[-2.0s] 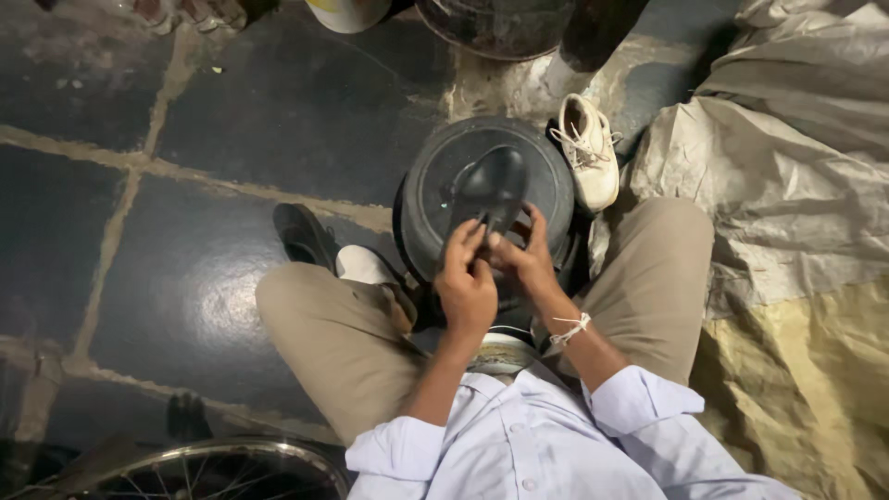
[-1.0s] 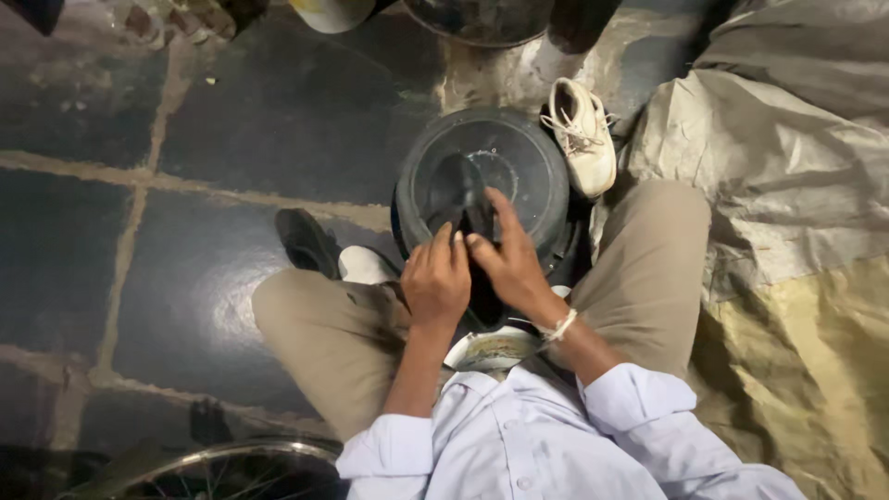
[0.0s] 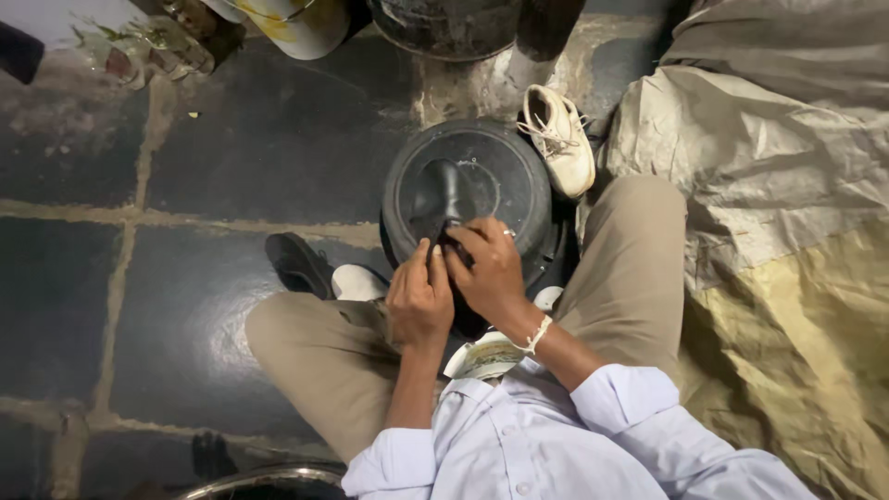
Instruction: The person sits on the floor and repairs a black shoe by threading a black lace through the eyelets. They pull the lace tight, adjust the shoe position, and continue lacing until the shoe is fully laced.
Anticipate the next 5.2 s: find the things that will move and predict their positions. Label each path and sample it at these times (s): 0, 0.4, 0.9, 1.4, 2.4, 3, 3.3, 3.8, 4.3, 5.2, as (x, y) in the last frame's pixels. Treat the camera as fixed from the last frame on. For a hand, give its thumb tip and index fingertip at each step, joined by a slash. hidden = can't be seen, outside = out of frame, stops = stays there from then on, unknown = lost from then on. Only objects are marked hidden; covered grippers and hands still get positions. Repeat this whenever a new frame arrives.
right hand: (449, 249)/(451, 230) (443, 255)/(443, 228) (445, 261)/(441, 240) (448, 267)/(439, 245) (446, 268)/(435, 249) (449, 267)/(446, 249) (447, 263)/(447, 245) (447, 261)/(444, 238) (449, 257)/(454, 243) (447, 258)/(446, 239)

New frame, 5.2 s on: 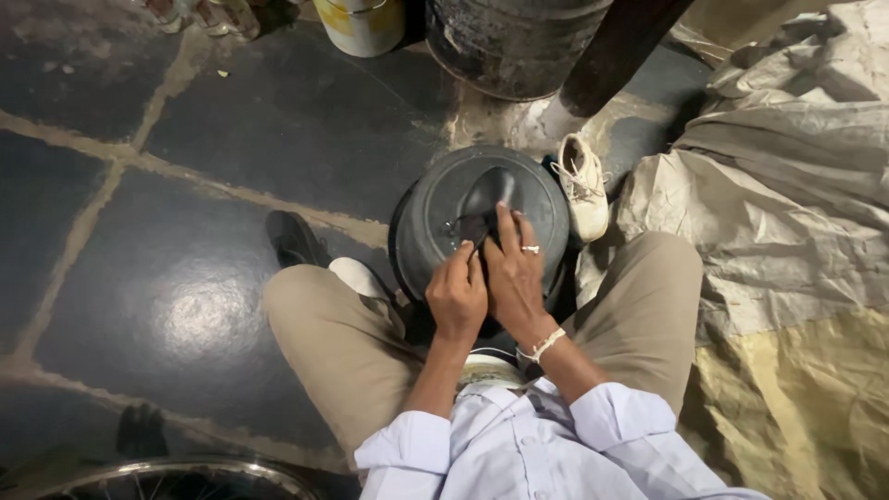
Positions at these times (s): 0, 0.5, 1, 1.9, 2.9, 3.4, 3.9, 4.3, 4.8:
black shoelace: hidden hidden (479, 242) (500, 250) (567, 243) (507, 269) (507, 274) (514, 267) (556, 253)
left hand: (473, 254)/(468, 245) (471, 252)/(467, 244) (466, 249)/(460, 242) (455, 245)/(450, 240) (464, 252)/(460, 245) (474, 256)/(471, 249) (474, 258)/(472, 250) (461, 250)/(457, 245) (454, 248)/(451, 243)
right hand: (482, 258)/(487, 240) (483, 261)/(486, 241) (479, 263)/(477, 244) (519, 257)/(512, 253) (692, 206)/(704, 206) (511, 261)/(514, 251) (510, 268)/(510, 266) (535, 279)/(532, 284) (618, 251)/(611, 258)

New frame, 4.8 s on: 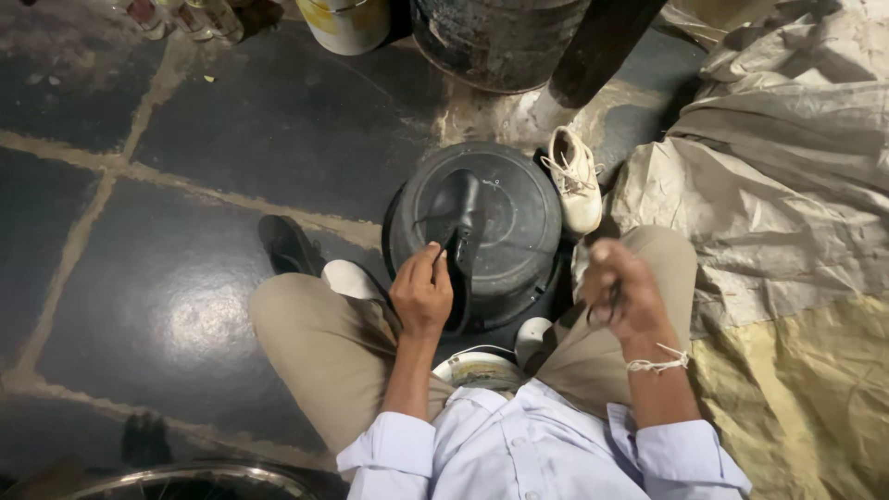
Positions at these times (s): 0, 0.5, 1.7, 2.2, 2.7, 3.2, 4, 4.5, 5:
black leather shoe: (457, 244) (473, 244) (477, 248) (475, 248) (478, 247) (466, 241) (476, 233) (470, 243) (470, 243)
black shoelace: (542, 251) (488, 250) (496, 264) (489, 273) (492, 281) (541, 240) (517, 260) (467, 274) (474, 248)
left hand: (439, 251)/(435, 246) (455, 260)/(453, 252) (460, 264)/(459, 255) (457, 258)/(456, 252) (466, 261)/(466, 256) (462, 250)/(462, 244) (490, 229)/(484, 227) (441, 242)/(449, 243) (407, 226)/(420, 219)
right hand: (604, 247)/(597, 255) (490, 255)/(496, 242) (496, 255)/(499, 247) (489, 288)/(492, 274) (489, 301)/(492, 290) (565, 239)/(564, 235) (528, 256)/(527, 254) (482, 282)/(478, 273) (523, 253)/(520, 240)

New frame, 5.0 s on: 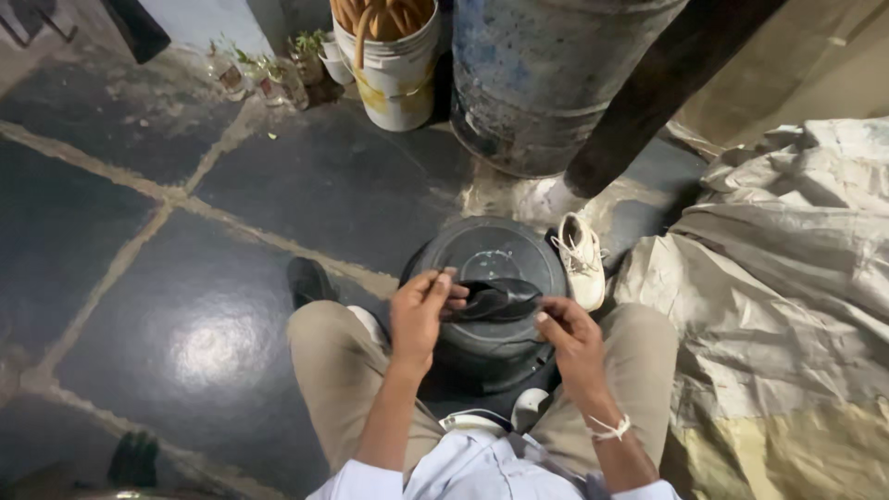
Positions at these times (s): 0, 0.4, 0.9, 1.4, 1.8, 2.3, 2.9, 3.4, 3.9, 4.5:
black shoelace: (500, 307) (496, 330) (500, 367) (487, 325) (489, 289) (493, 291) (506, 269) (517, 269) (530, 298) (570, 275)
left hand: (445, 279)/(456, 275) (482, 317)/(492, 316) (498, 363)/(501, 354) (471, 320)/(475, 313) (475, 285)/(477, 282) (479, 291)/(480, 287) (488, 262)/(491, 265) (485, 266)/(493, 265) (521, 298)/(524, 303) (477, 284)/(474, 287)
right hand: (543, 318)/(540, 306) (504, 349)/(505, 334) (507, 383)/(506, 368) (501, 343)/(502, 329) (501, 292)/(505, 283) (505, 292)/(509, 284) (526, 266)/(526, 265) (535, 272)/(536, 265) (541, 274)/(534, 272) (601, 264)/(599, 264)

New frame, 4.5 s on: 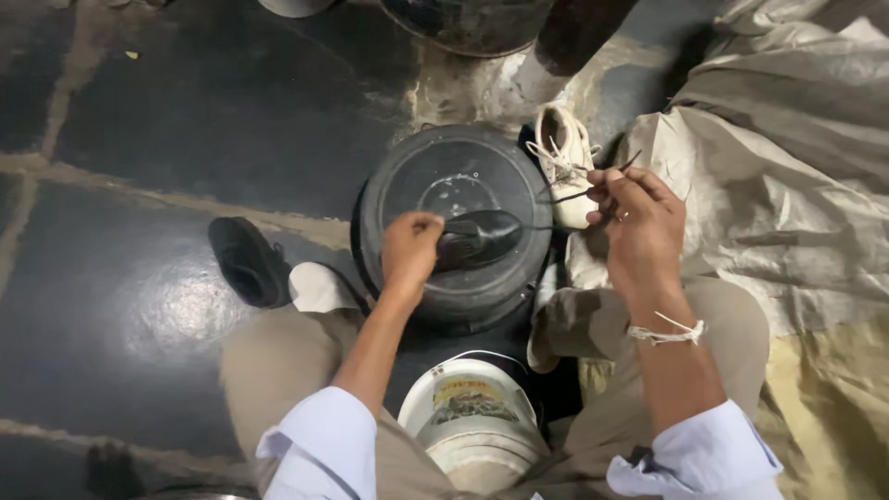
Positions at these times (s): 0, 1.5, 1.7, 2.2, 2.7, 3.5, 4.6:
black leather shoe: (458, 242) (441, 184) (452, 182) (447, 176) (437, 176) (434, 173) (433, 167)
black shoelace: (567, 199) (510, 233) (518, 233) (511, 233) (489, 211) (486, 208) (491, 203)
left hand: (440, 221)/(439, 222) (417, 189)/(425, 207) (432, 183)/(436, 209) (461, 198)/(445, 181) (457, 199)/(449, 186) (455, 202)/(464, 200) (462, 203)/(467, 208)
right hand: (611, 176)/(609, 177) (523, 191)/(521, 189) (530, 189)/(525, 183) (523, 195)/(519, 189) (497, 199)/(491, 200) (494, 202)/(485, 208) (492, 208)/(505, 182)

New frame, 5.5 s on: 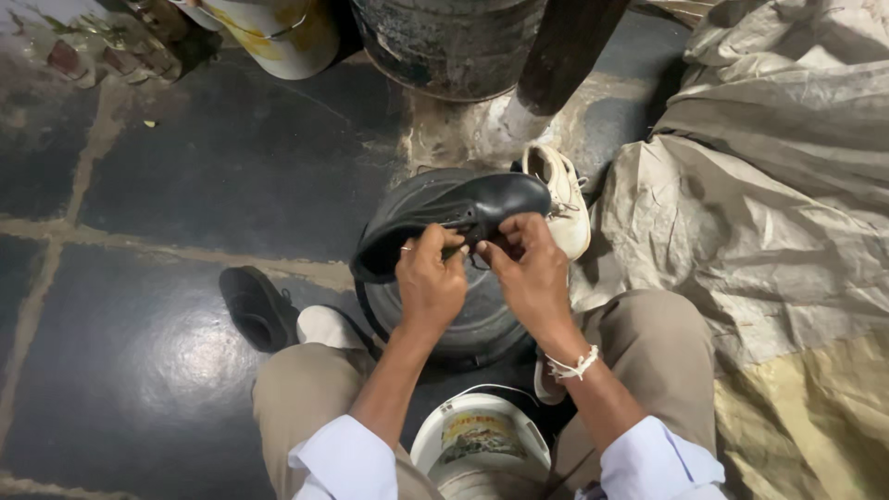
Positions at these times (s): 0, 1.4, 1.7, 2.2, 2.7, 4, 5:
black leather shoe: (450, 222) (432, 255) (432, 261) (432, 260) (434, 258) (439, 275) (438, 267)
black shoelace: (475, 254) (457, 269) (447, 268) (454, 265) (457, 262) (473, 260) (556, 235)
left hand: (460, 247)/(457, 244) (437, 273)/(442, 257) (436, 276)/(440, 261) (443, 279)/(448, 260) (444, 277)/(452, 266) (445, 285)/(459, 239) (430, 276)/(438, 235)
right hand: (482, 244)/(506, 232) (470, 273)/(461, 255) (457, 273)/(454, 259) (464, 263)/(460, 253) (464, 258)/(462, 252) (480, 262)/(485, 259) (745, 185)/(730, 191)

